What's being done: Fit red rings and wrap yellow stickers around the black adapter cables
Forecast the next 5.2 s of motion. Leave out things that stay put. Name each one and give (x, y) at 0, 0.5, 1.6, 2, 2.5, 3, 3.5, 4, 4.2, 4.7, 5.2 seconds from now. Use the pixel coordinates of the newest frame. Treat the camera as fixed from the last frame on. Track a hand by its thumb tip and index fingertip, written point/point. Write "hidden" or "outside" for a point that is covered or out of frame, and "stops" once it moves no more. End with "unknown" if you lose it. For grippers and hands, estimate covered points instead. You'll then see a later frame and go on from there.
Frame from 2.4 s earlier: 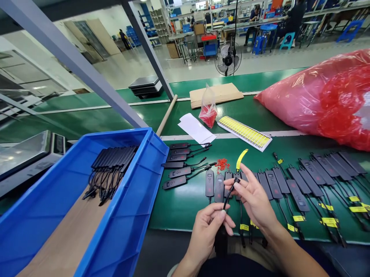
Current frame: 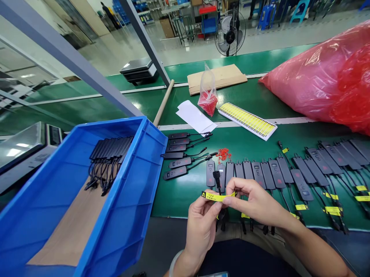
black adapter with cable: (223, 218) (223, 216) (233, 196) (231, 195) (228, 197) (236, 197) (236, 198) (235, 198) (235, 199) (236, 200) (238, 201)
yellow sticker: (219, 198) (218, 201) (224, 187) (225, 185) (227, 208) (225, 195) (226, 198) (224, 202) (224, 203) (225, 205) (226, 206)
left hand: (223, 201)/(221, 198) (222, 204)/(224, 200) (212, 206)/(211, 209) (207, 204)/(208, 207) (229, 208)/(232, 209) (220, 214)/(219, 210) (214, 205)/(215, 209) (213, 201)/(214, 207) stops
right hand: (220, 200)/(230, 202) (221, 197)/(223, 188) (230, 198)/(231, 200) (229, 198)/(229, 200) (230, 201)/(227, 199) (230, 204)/(233, 204) (231, 204)/(234, 204) (231, 204)/(236, 207) (231, 205)/(235, 207) (232, 206)/(234, 207) (233, 208)/(235, 209)

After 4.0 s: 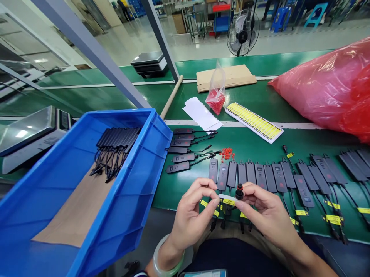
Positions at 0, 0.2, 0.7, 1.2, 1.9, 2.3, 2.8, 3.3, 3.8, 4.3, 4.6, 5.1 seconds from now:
black adapter with cable: (239, 196) (239, 196) (240, 197) (242, 199) (243, 200) (244, 200) (245, 201) (238, 202) (204, 175) (208, 173) (214, 176) (239, 182)
yellow sticker: (227, 199) (227, 200) (228, 202) (229, 203) (229, 204) (229, 204) (229, 205) (230, 207) (233, 211) (236, 214) stops
row of labeled black adapters: (253, 174) (253, 174) (253, 174) (253, 174) (253, 174) (253, 174) (253, 174) (253, 174) (253, 174) (256, 175) (260, 177) (280, 183)
left hand: (217, 197)/(218, 203) (217, 197)/(218, 203) (220, 197)/(220, 205) (220, 198)/(221, 205) (219, 198)/(220, 205) (219, 197)/(220, 204) (219, 198)/(220, 206) (222, 201)/(221, 207) (161, 185)/(166, 186) (208, 182)/(205, 171) (216, 185)/(211, 174) (242, 195)/(235, 183)
right hand: (235, 202)/(240, 204) (235, 202)/(239, 205) (235, 204)/(237, 204) (236, 206)/(238, 207) (237, 207)/(240, 208) (237, 207)/(241, 209) (237, 206)/(241, 209) (236, 207)/(237, 192) (190, 205)/(188, 210) (228, 189)/(227, 176) (259, 182)/(266, 168) (288, 184)/(289, 170)

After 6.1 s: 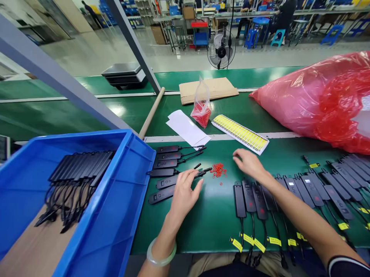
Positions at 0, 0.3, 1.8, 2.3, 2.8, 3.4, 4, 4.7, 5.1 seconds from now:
sheet of yellow stickers: (240, 133) (235, 132) hidden (210, 219) (204, 216) (193, 209) (192, 207) stops
left hand: (201, 180)/(201, 173) (198, 181)/(198, 176) (197, 212)/(182, 191) (221, 226)/(223, 221) (193, 238)/(198, 236) (183, 233)/(189, 225) (180, 228)/(184, 229) (175, 226)/(178, 228) (172, 224)/(174, 228)
right hand: (237, 156)/(235, 154) (247, 149)/(252, 130) unknown

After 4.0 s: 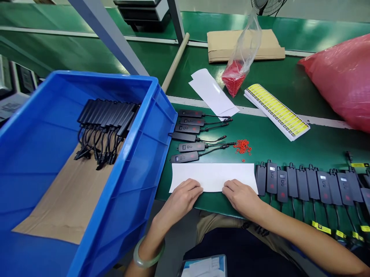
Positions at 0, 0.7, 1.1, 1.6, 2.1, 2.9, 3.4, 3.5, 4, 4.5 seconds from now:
sheet of yellow stickers: (213, 177) (214, 175) (215, 175) (216, 176) (217, 175) (218, 173) (219, 173) (221, 175) (225, 177) (225, 177)
blue plastic bin: (82, 168) (82, 168) (82, 168) (82, 168) (82, 168) (82, 168) (82, 168) (82, 168) (46, 172) (43, 165)
left hand: (201, 193)/(204, 194) (196, 189)/(199, 191) (194, 187)/(195, 190) (189, 186)/(189, 192) (187, 182)/(187, 188) (186, 190)/(187, 196) (179, 190)/(181, 197) (176, 188)/(178, 190) (123, 179)/(122, 174) (178, 188)/(181, 191)
right hand: (226, 192)/(225, 194) (223, 184)/(225, 189) (221, 185)/(220, 188) (218, 187)/(217, 190) (211, 187)/(214, 189) stops

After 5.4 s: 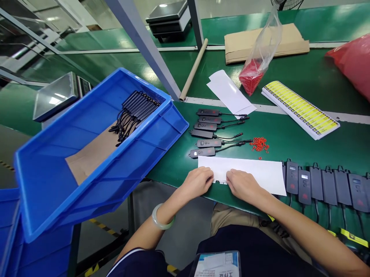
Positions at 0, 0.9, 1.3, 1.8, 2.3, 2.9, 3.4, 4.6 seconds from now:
sheet of yellow stickers: (241, 173) (242, 173) (243, 174) (242, 172) (241, 172) (242, 171) (232, 174) (217, 177)
left hand: (212, 178)/(211, 183) (216, 180)/(215, 184) (215, 178)/(217, 182) (226, 181)/(227, 183) (238, 183)/(239, 188) (247, 184)/(248, 189) (252, 189)/(251, 194) (236, 183)/(236, 189)
right hand: (228, 180)/(229, 182) (231, 182)/(231, 184) (231, 180)/(231, 183) (249, 182)/(248, 184) (259, 185)/(254, 186) (264, 186)/(262, 189) (273, 194)/(272, 197) (256, 184)/(255, 188)

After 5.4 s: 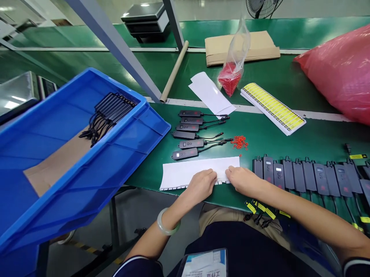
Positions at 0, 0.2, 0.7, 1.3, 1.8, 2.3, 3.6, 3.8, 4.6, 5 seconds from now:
sheet of yellow stickers: (201, 172) (198, 171) (201, 169) (222, 187) (235, 180) (256, 158) (285, 118) stops
yellow sticker: hidden hidden hidden hidden hidden (311, 218) (278, 211) (268, 222) (264, 191) (275, 144)
black adapter with cable: (185, 154) (185, 154) (185, 154) (185, 154) (185, 154) (185, 154) (193, 153) (188, 153) (237, 208) (253, 219)
left hand: (214, 179)/(215, 185) (215, 177)/(215, 183) (202, 177)/(203, 183) (173, 169)/(174, 163) (225, 175)/(218, 158) (255, 154)/(245, 137) (203, 156)/(203, 155) (202, 154)/(204, 156) (242, 176)/(240, 166) (256, 188)/(256, 185)
right hand: (232, 177)/(230, 178) (227, 177)/(226, 178) (227, 177)/(226, 177) (250, 191)/(244, 179) (278, 194)/(274, 176) (315, 207)/(315, 198) (287, 213)/(276, 200) (276, 217)/(266, 208) (279, 196)/(277, 195) (272, 178)/(274, 152)

